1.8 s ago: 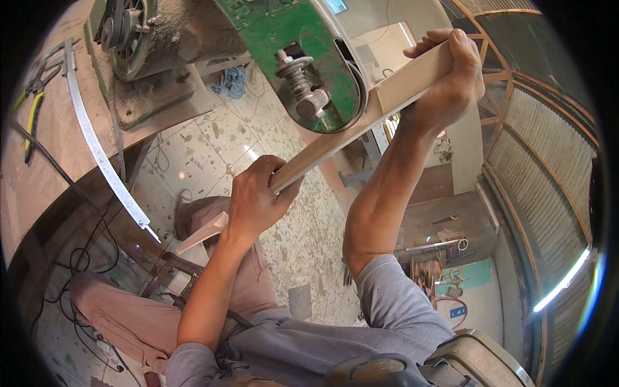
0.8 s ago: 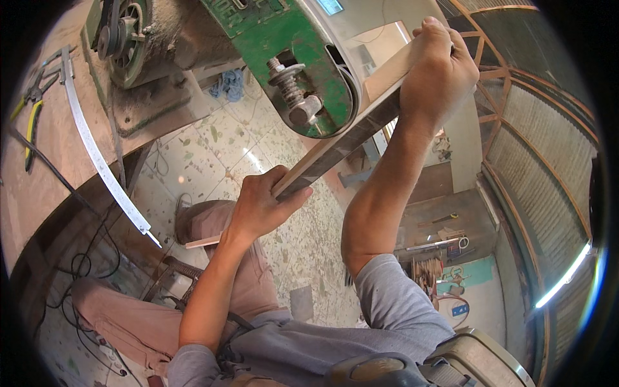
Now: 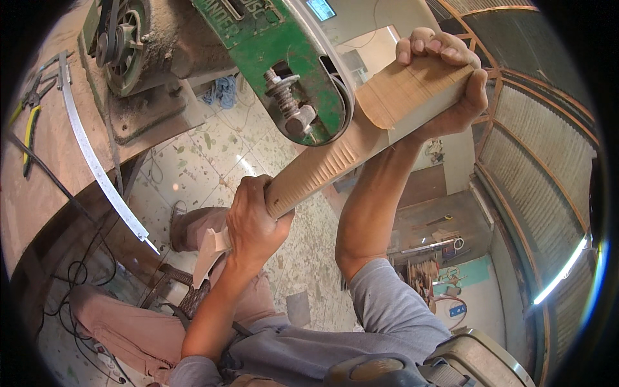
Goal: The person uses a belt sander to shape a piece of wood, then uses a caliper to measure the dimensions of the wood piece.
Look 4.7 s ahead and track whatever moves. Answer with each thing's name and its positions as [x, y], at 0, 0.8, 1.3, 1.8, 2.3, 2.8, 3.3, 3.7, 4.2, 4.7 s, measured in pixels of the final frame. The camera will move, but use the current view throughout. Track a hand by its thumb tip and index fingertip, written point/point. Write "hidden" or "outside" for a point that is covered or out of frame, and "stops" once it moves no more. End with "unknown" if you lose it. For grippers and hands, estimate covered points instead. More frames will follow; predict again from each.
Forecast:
wooden guitar neck: [302, 181] [294, 180] [291, 178] [292, 178] [290, 179] [322, 155] [413, 172] [412, 206] [416, 176] [436, 111]
left hand: [287, 204]/[268, 180] [278, 202]/[263, 180] [274, 196]/[261, 177] [276, 198]/[262, 177] [280, 194]/[262, 175] [297, 193]/[280, 166] [363, 198]/[391, 163] [376, 177]/[434, 160] [347, 232]/[336, 202] [337, 211]/[307, 172]
right hand: [487, 88]/[448, 58] [486, 91]/[447, 60] [478, 83]/[439, 53] [470, 75]/[433, 47] [457, 58]/[426, 38] [447, 58]/[431, 36] [433, 152]/[410, 148] [392, 217]/[387, 201] [482, 203]/[486, 187] [471, 109]/[452, 68]

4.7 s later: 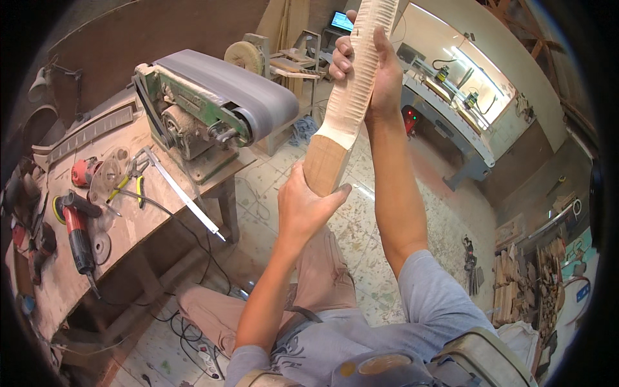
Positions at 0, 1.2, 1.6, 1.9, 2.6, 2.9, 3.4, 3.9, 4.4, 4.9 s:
wooden guitar neck: [366, 60] [290, 68] [293, 65] [294, 65] [298, 71] [298, 74] [297, 80] [300, 81] [304, 80] [308, 82]
left hand: [345, 188]/[315, 165] [321, 172]/[333, 162] [320, 172]/[338, 163] [323, 172]/[339, 163] [321, 171]/[341, 163] [320, 172]/[340, 165] [309, 172]/[337, 166] [300, 172]/[333, 169] [292, 169]/[332, 171] [286, 166]/[327, 174]
right hand: [385, 31]/[348, 17] [273, 23]/[277, 29] [281, 28]/[282, 20] [279, 29]/[284, 13] [280, 29]/[291, 8] [281, 29]/[289, 4] [276, 33]/[284, 12] [280, 34]/[293, 18] [286, 34]/[304, 14] [297, 33]/[313, 18]

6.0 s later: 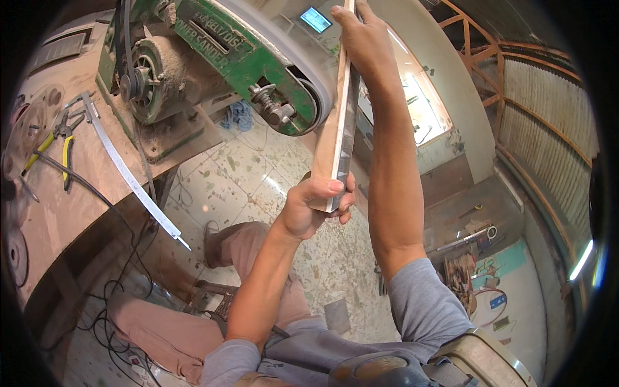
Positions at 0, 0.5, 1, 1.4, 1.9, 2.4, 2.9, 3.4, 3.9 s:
wooden guitar neck: [348, 70] [350, 57] [359, 55] [353, 58] [349, 61] [348, 68] [346, 73] [355, 56] [356, 57]
left hand: [332, 183]/[352, 185] [351, 186]/[348, 176] [361, 184]/[343, 171] [353, 185]/[347, 177] [347, 184]/[348, 180] [339, 184]/[357, 181] [327, 182]/[356, 184] [361, 188]/[349, 173] [352, 190]/[345, 172]
right hand: [341, 11]/outside [357, 1]/outside [381, 1]/[357, 3] outside/[351, 5] [354, 1]/outside [341, 4]/outside [337, 5]/outside outside outside

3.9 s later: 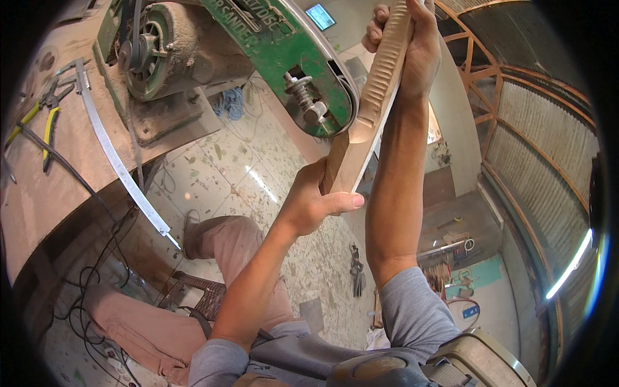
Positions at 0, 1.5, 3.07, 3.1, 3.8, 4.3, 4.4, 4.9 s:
wooden guitar neck: [387, 64] [368, 85] [322, 188] [320, 186] [303, 166] [296, 172] stops
left hand: [360, 199]/[351, 178] [332, 183]/[355, 185] [269, 214]/[263, 203] [268, 213]/[261, 202] [257, 204]/[257, 184] [259, 207]/[262, 187] [257, 207]/[261, 187] [260, 207]/[263, 182]
right hand: [419, 2]/outside [377, 5]/outside [453, 147]/[439, 109] [451, 142]/[438, 105] [449, 102]/[433, 70] [445, 93]/[435, 68] [445, 94]/[436, 70] [442, 85]/[430, 67]

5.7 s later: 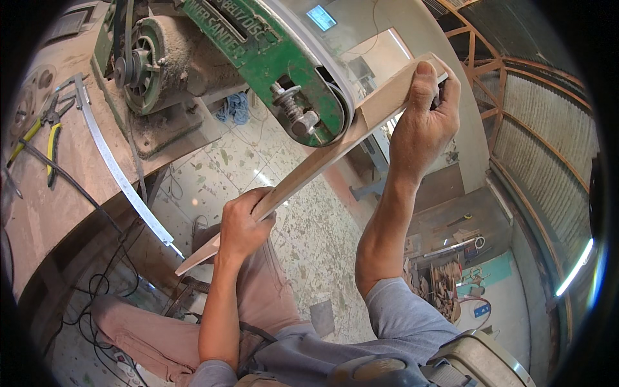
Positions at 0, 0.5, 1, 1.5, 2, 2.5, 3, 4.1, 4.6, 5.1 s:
wooden guitar neck: [293, 182] [303, 188] [303, 187] [302, 185] [300, 185] [315, 179] [346, 200] [332, 190] [341, 195] [340, 199]
left hand: [270, 214]/[269, 190] [282, 220]/[277, 198] [282, 217]/[276, 196] [283, 214]/[279, 194] [288, 216]/[282, 198] [293, 219]/[277, 200] [304, 219]/[295, 216] [305, 223]/[296, 208] [313, 232]/[306, 217] [318, 236]/[314, 220]
right hand: [427, 64]/[419, 62] [456, 84]/[436, 52] [454, 84]/[432, 53] [441, 70]/[422, 52] [422, 53]/[419, 47] [432, 69]/[415, 44] [440, 178]/[427, 148] [411, 147]/[385, 128] [407, 147]/[392, 125] [402, 144]/[384, 123]

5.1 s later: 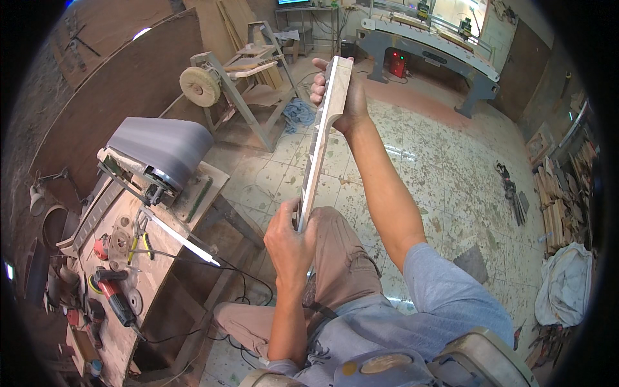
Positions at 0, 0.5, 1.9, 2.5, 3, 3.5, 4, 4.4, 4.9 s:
wooden guitar neck: [313, 168] [308, 171] [253, 165] [114, 316] [180, 327] [188, 324] [203, 317] [201, 318] [214, 320]
long steel caliper: [176, 235] [176, 235] [176, 235] [176, 235] [170, 214] [180, 240] [207, 256] [221, 253] [217, 259]
left hand: [314, 212]/[298, 201] [308, 209]/[292, 201] [274, 185]/[292, 176] [133, 305]/[130, 303] [209, 334]/[204, 337] [221, 339]/[214, 334] [236, 338]/[226, 332] [235, 338]/[228, 331] [239, 335]/[225, 327]
right hand: [356, 58]/[314, 62] [348, 59]/[308, 68] [193, 46]/[198, 35] [175, 257]/[173, 235] [200, 227]/[197, 220] [192, 246]/[188, 242] [203, 269]/[187, 261] [200, 280]/[196, 273] [203, 278]/[198, 272]

